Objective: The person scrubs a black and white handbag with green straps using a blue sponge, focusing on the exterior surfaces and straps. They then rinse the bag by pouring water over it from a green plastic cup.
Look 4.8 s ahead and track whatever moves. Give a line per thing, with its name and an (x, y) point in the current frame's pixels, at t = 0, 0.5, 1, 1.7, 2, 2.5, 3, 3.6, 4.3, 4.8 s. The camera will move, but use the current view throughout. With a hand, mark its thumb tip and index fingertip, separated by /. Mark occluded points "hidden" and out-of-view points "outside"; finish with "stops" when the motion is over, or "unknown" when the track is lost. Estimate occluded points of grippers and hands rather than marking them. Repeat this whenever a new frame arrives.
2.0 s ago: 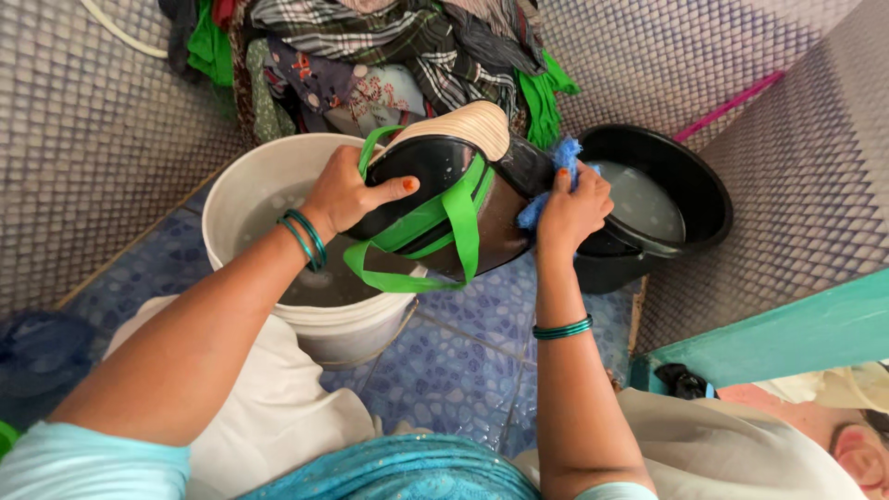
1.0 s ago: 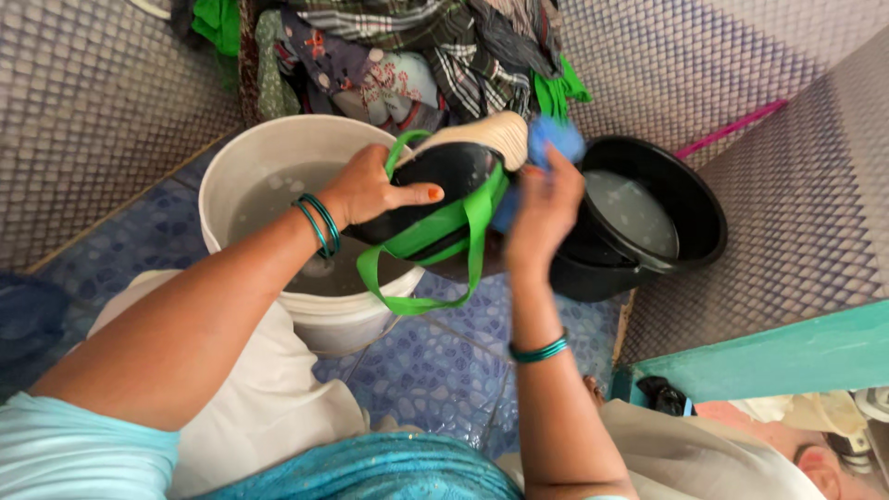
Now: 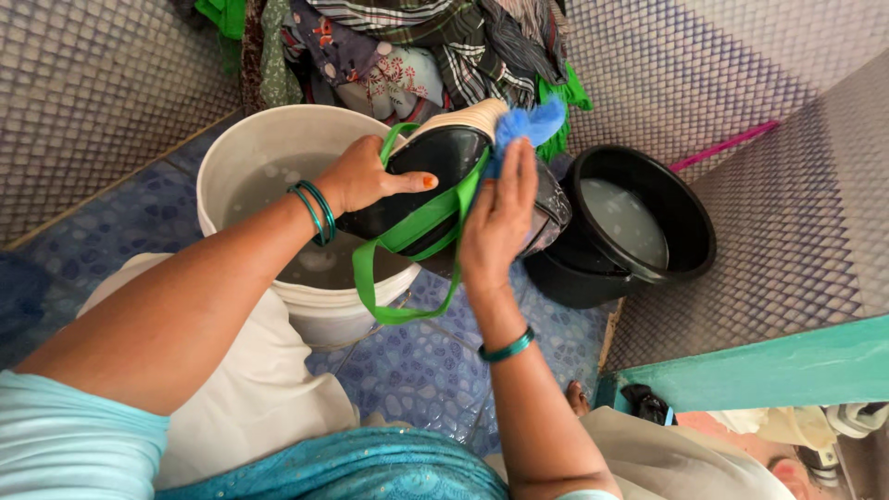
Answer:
blue scrubbing sponge: (521, 135) (541, 159) (560, 180) (513, 168) (536, 165) (472, 89) (498, 146) (537, 170) (513, 154) (505, 156)
right hand: (498, 190)/(523, 153) (516, 191)/(536, 161) (528, 192)/(557, 176) (486, 199)/(512, 176) (508, 194)/(537, 173) (480, 148)/(486, 111) (484, 192)/(500, 169) (515, 198)/(534, 176) (488, 195)/(517, 167) (483, 201)/(510, 169)

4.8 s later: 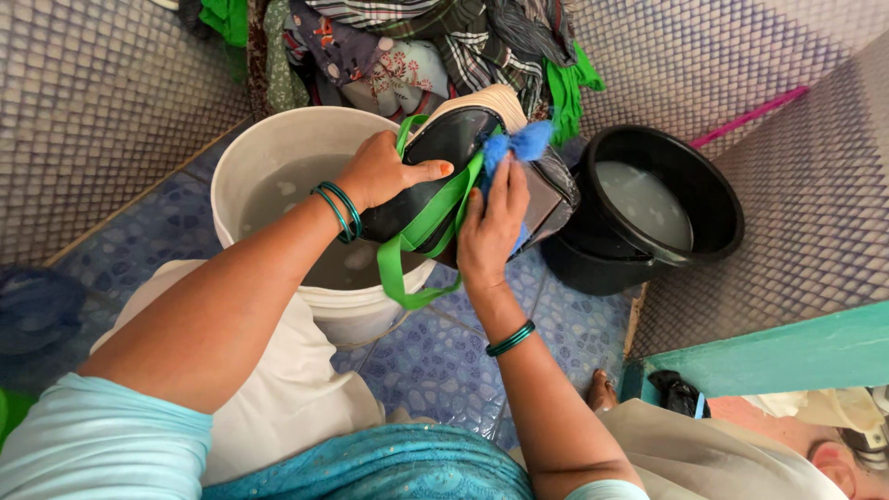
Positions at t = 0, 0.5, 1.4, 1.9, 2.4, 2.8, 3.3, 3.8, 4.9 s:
black and brown handbag with green straps: (456, 181) (455, 177) (458, 179) (455, 180) (450, 182) (454, 184) (455, 185) (459, 188) (559, 200)
blue scrubbing sponge: (511, 149) (508, 159) (505, 162) (528, 157) (539, 135) (560, 153) (509, 109) (528, 117) (649, 228)
left hand: (448, 173)/(419, 159) (442, 170)/(418, 146) (443, 167)/(421, 143) (441, 168)/(418, 143) (438, 171)/(419, 149) (441, 172)/(415, 152) (432, 184)/(423, 159) (439, 199)/(430, 173) (488, 189)/(466, 142)
right hand: (491, 195)/(517, 161) (497, 206)/(511, 173) (503, 205)/(507, 175) (515, 200)/(512, 168) (511, 183)/(513, 151) (529, 185)/(534, 157) (480, 161)/(473, 126) (498, 152)/(537, 114) (625, 207)/(640, 196)

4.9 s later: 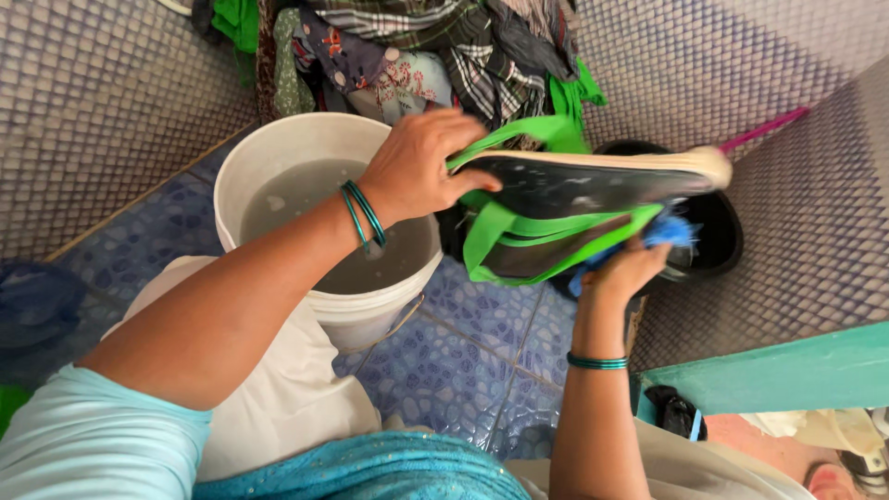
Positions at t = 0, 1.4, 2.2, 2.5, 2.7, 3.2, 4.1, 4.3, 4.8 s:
black and brown handbag with green straps: (569, 206) (496, 176) (495, 175) (501, 180) (493, 175) (492, 173) (491, 176) (492, 178) (494, 183)
blue scrubbing sponge: (658, 236) (632, 118) (582, 106) (508, 107) (596, 124) (602, 136) (590, 112) (580, 112) (547, 106)
left hand: (501, 191)/(481, 146) (473, 128)/(449, 87) (470, 132)/(443, 91) (467, 132)/(449, 95) (447, 135)/(444, 94) (445, 126)/(439, 90) (453, 134)/(445, 98) (455, 135)/(448, 101) (460, 145)/(452, 112)
right hand: (635, 214)/(650, 204) (611, 118)/(623, 106) (551, 136)/(573, 120) (509, 139)/(551, 107) (568, 137)/(616, 120) (577, 144)/(616, 120) (576, 122)/(596, 102) (571, 126)/(594, 104) (555, 110)/(561, 117)

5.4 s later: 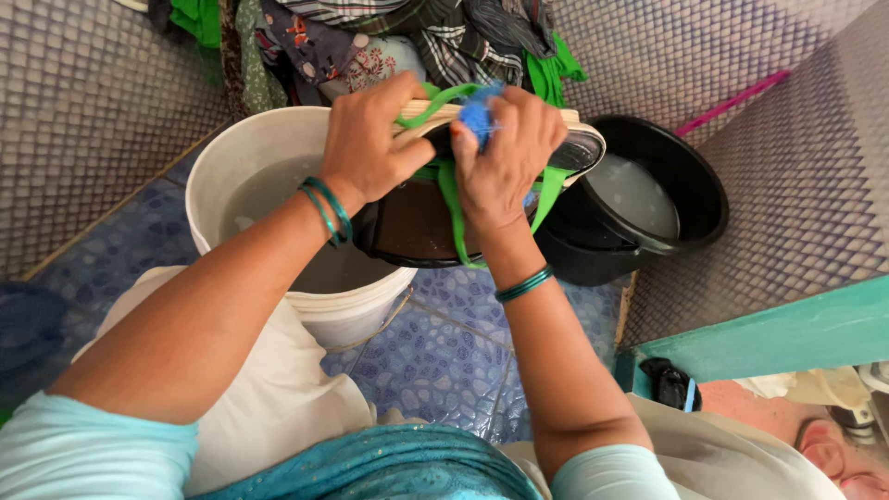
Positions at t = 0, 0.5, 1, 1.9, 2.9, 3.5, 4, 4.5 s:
blue scrubbing sponge: (479, 117) (472, 107) (449, 97) (506, 101) (521, 107) (446, 117) (443, 118) (467, 109)
left hand: (427, 139)/(418, 107) (428, 138)/(419, 105) (430, 130)/(411, 103) (422, 135)/(409, 103) (422, 138)/(408, 107) (420, 135)/(405, 107) (428, 136)/(404, 106) (448, 163)/(447, 111)
right hand: (474, 122)/(513, 110) (483, 112)/(513, 108) (476, 115)/(488, 98) (501, 113)/(517, 92) (514, 112)/(526, 95) (453, 124)/(477, 104) (452, 133)/(465, 101) (488, 99)/(502, 100)

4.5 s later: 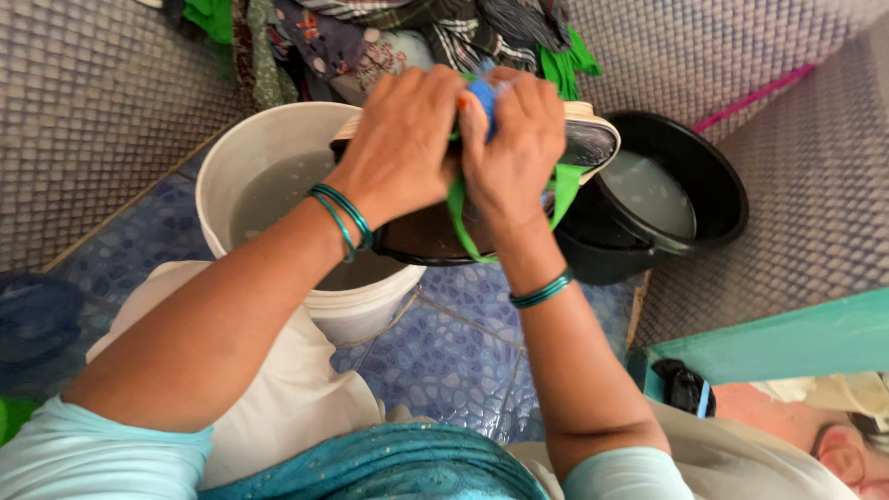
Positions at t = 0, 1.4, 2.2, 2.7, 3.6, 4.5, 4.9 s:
black and brown handbag with green straps: (465, 181) (465, 155) (442, 145) (448, 140) (445, 144) (429, 145) (433, 146)
blue scrubbing sponge: (481, 101) (435, 163) (424, 173) (426, 201) (414, 237) (475, 154) (500, 146)
left hand: (459, 157)/(460, 103) (420, 84)/(391, 60) (388, 61)/(361, 45) (395, 65)/(368, 51) (394, 60)/(367, 45) (403, 70)/(374, 54) (403, 74)/(374, 49)
right hand: (503, 91)/(517, 92) (446, 197)/(436, 169) (427, 206)/(419, 179) (436, 206)/(421, 184) (410, 225)/(397, 210) (468, 166)/(483, 147) (467, 160)/(495, 126)

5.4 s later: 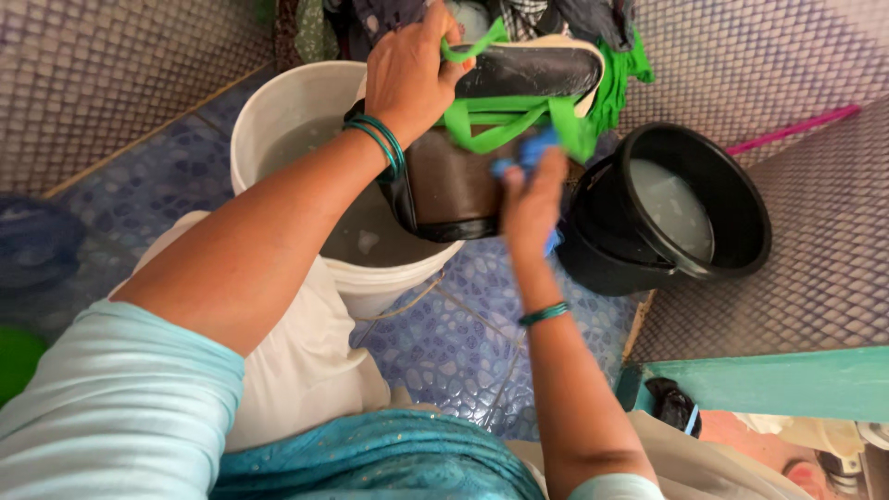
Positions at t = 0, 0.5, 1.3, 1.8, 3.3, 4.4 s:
blue scrubbing sponge: (531, 156) (488, 153) (535, 166) (549, 162) (559, 160) (505, 158)
left hand: (469, 54)/(447, 30) (465, 51)/(442, 26) (467, 56)/(445, 26) (467, 58)/(446, 29) (476, 69)/(457, 44) (482, 71)/(465, 41)
right hand: (493, 170)/(533, 137) (479, 187)/(483, 173) (510, 183)/(524, 167) (515, 172)/(536, 158) (534, 167)/(554, 153) (490, 175)/(504, 156)

